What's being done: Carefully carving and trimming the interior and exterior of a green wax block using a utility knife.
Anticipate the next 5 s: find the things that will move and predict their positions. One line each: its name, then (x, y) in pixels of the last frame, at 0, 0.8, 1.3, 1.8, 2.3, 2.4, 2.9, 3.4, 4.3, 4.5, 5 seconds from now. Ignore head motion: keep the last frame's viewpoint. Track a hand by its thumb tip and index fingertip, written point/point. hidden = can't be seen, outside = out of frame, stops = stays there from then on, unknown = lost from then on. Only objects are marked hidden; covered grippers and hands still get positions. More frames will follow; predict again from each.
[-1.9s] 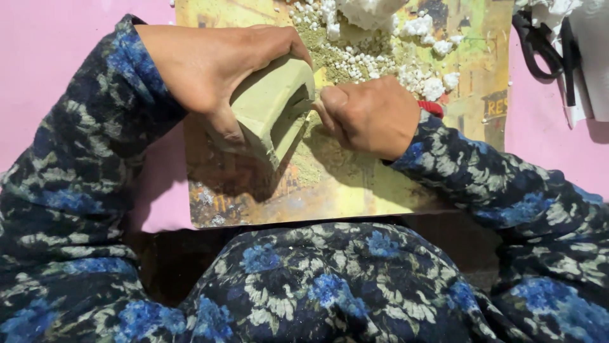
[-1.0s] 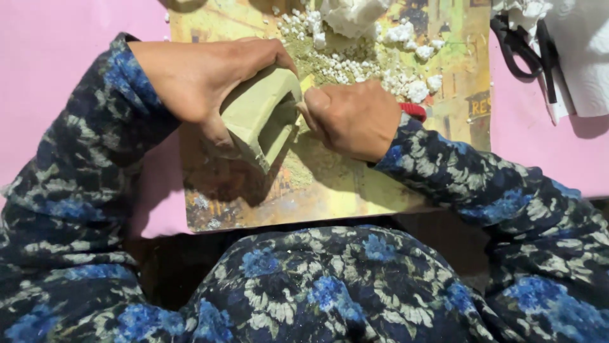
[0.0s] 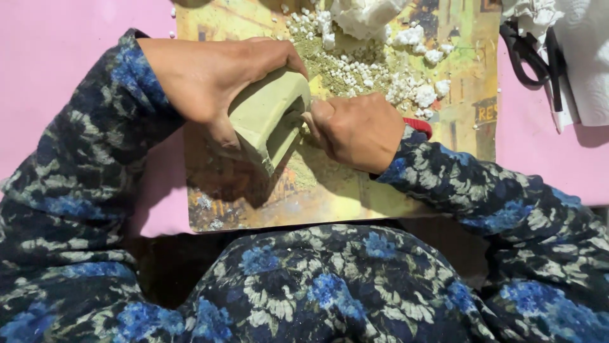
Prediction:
green hollow wax block: (269, 118) (269, 119) (269, 118) (248, 116) (264, 110) (287, 102) (305, 100) stops
red utility knife: (415, 126) (414, 118) (417, 128) (446, 112) (356, 106) (371, 83) (346, 59) (353, 78) (327, 72) (362, 51) (376, 23)
left hand: (233, 141)/(301, 72) (230, 139)/(299, 73) (231, 145)/(299, 78) (206, 143)/(278, 68) (237, 143)/(275, 57) (267, 144)/(285, 63) (291, 149)/(281, 81) (294, 144)/(276, 79) (297, 150)/(281, 90) (290, 149)/(268, 81) (286, 151)/(265, 74)
right hand: (307, 120)/(331, 120) (310, 125)/(332, 122) (315, 126)/(332, 123) (329, 113)/(356, 123) (349, 122)/(381, 123) (348, 112)/(381, 103) (331, 89)/(365, 67) (343, 94)/(362, 71) (303, 100)/(350, 72) (322, 61)/(364, 56) (394, 13)/(398, 29)

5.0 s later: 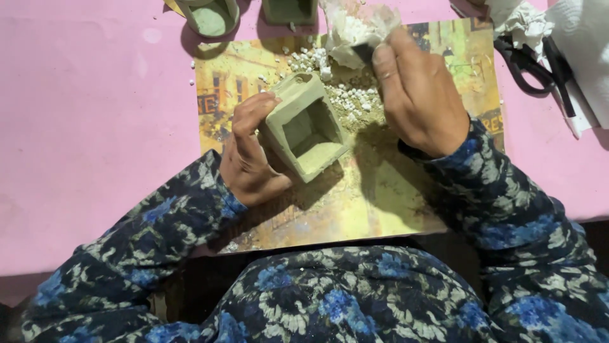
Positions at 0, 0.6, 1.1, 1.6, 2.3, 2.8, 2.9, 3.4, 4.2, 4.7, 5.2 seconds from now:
green hollow wax block: (304, 127) (260, 164) (275, 157) (275, 155) (272, 153) stops
red utility knife: (366, 53) (334, 108) (438, 101) (431, 88) (431, 100) (431, 90) (430, 86) (435, 105) (433, 115) (428, 114) (434, 117)
left hand: (293, 172)/(268, 106) (244, 199)/(278, 108) (253, 193)/(302, 114) (259, 186)/(304, 119) (259, 185)/(304, 118) (259, 184)/(305, 118) (260, 185)/(304, 119) (260, 185)/(306, 118) (262, 182)/(304, 116) stops
right hand: (381, 45)/(389, 56) (349, 99)/(369, 114) (328, 135)/(358, 129) (322, 129)/(350, 122) (324, 127)/(358, 127) (325, 125)/(359, 125) (322, 123)/(355, 121) (326, 124)/(360, 129) (320, 130)/(356, 134) (327, 157)/(353, 145) (322, 154)/(347, 136)

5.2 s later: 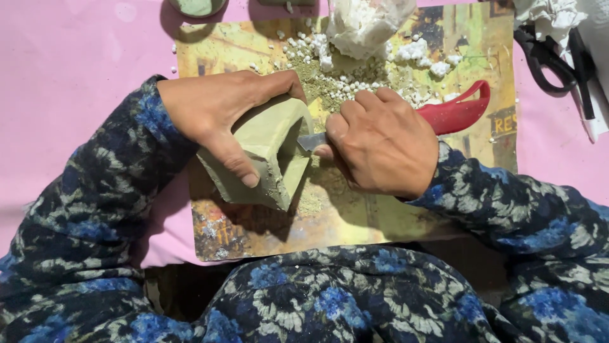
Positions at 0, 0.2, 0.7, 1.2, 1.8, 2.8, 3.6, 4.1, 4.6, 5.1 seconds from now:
red utility knife: (445, 115) (446, 109) (441, 104) (437, 107) (440, 107) (440, 100) (438, 100) (437, 103) (436, 111) (436, 105)
left hand: (251, 185)/(297, 106) (255, 185)/(298, 105) (257, 186)/(297, 104) (262, 186)/(299, 103) (265, 185)/(300, 102) (273, 188)/(303, 105) (273, 191)/(303, 110) (271, 191)/(303, 110) stops
right hand: (320, 154)/(348, 134) (318, 150)/(346, 130) (314, 147)/(339, 126) (309, 144)/(336, 125) (315, 146)/(339, 125) (314, 143)/(336, 122) (313, 143)/(337, 124) (312, 145)/(336, 124) (312, 148)/(338, 131) (311, 148)/(343, 132)

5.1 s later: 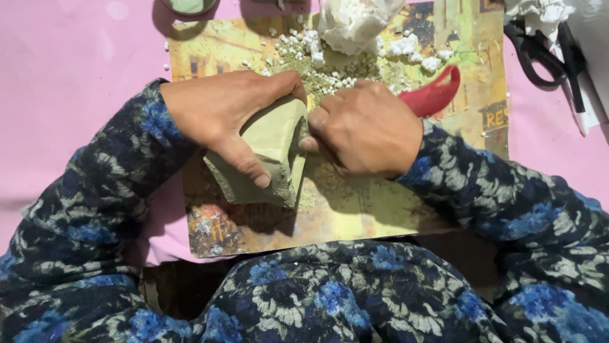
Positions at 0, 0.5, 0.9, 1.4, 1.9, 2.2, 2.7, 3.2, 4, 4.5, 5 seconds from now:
green hollow wax block: (261, 152) (260, 150) (258, 150) (262, 151) (262, 151) (262, 150) (263, 150) (246, 143) (255, 137) (255, 138) (258, 142)
red utility knife: (427, 99) (428, 103) (425, 97) (433, 101) (438, 110) (437, 113) (435, 117) (345, 99) (431, 125) (431, 126) (427, 121)
left hand: (262, 183)/(294, 102) (263, 183)/(293, 102) (263, 184)/(295, 102) (265, 184)/(296, 102) (264, 183)/(295, 102) (266, 183)/(294, 102) (267, 180)/(294, 98) (230, 171)/(294, 94) (257, 142)/(302, 86) (257, 144)/(304, 89) (261, 146)/(307, 93)
right hand: (305, 144)/(336, 128) (306, 147)/(335, 131) (306, 147)/(333, 128) (306, 136)/(334, 121) (308, 144)/(338, 130) (316, 138)/(343, 129) (308, 143)/(338, 129) (348, 105)/(371, 106) (312, 124)/(339, 126) (308, 127)/(337, 126) (303, 125)/(330, 123)

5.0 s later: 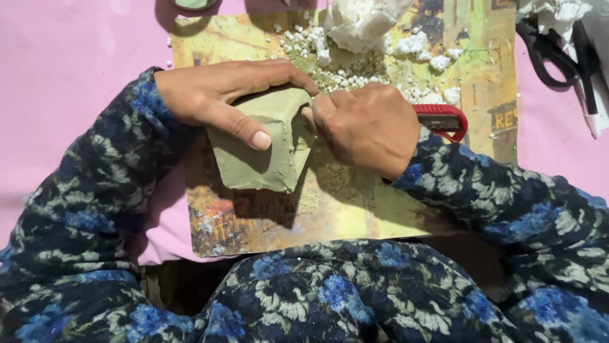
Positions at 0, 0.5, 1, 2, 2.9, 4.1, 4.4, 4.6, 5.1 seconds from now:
green hollow wax block: (263, 139) (261, 134) (261, 136) (275, 120) (279, 96) (265, 108) (269, 140) (277, 147) (275, 148)
red utility knife: (436, 119) (432, 129) (440, 116) (484, 102) (493, 97) (450, 101) (442, 94) (429, 114) (425, 115)
left hand: (265, 143)/(313, 89) (265, 142)/(310, 85) (268, 143)/(313, 89) (255, 150)/(301, 74) (277, 138)/(249, 60) (273, 157)/(250, 51) (278, 192)/(276, 87) (282, 196)/(282, 95) (283, 193)/(280, 93)
right hand: (308, 121)/(335, 119) (305, 132)/(336, 131) (308, 115)/(334, 111) (331, 123)/(374, 105) (350, 88)/(373, 85) (335, 121)/(362, 120) (334, 129)/(359, 123) (323, 156)/(348, 140) (312, 148)/(338, 133)

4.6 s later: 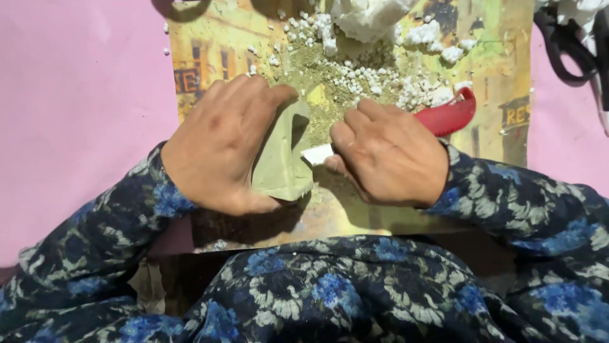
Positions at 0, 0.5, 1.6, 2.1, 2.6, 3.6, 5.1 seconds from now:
red utility knife: (442, 117) (437, 118) (430, 101) (427, 100) (425, 118) (424, 107) (424, 91)
right hand: (329, 159)/(355, 142) (318, 151)/(344, 134) (312, 146)/(345, 135) (309, 143)/(340, 131) (310, 158)/(339, 143) (311, 161)/(339, 145) (303, 138)/(332, 125)

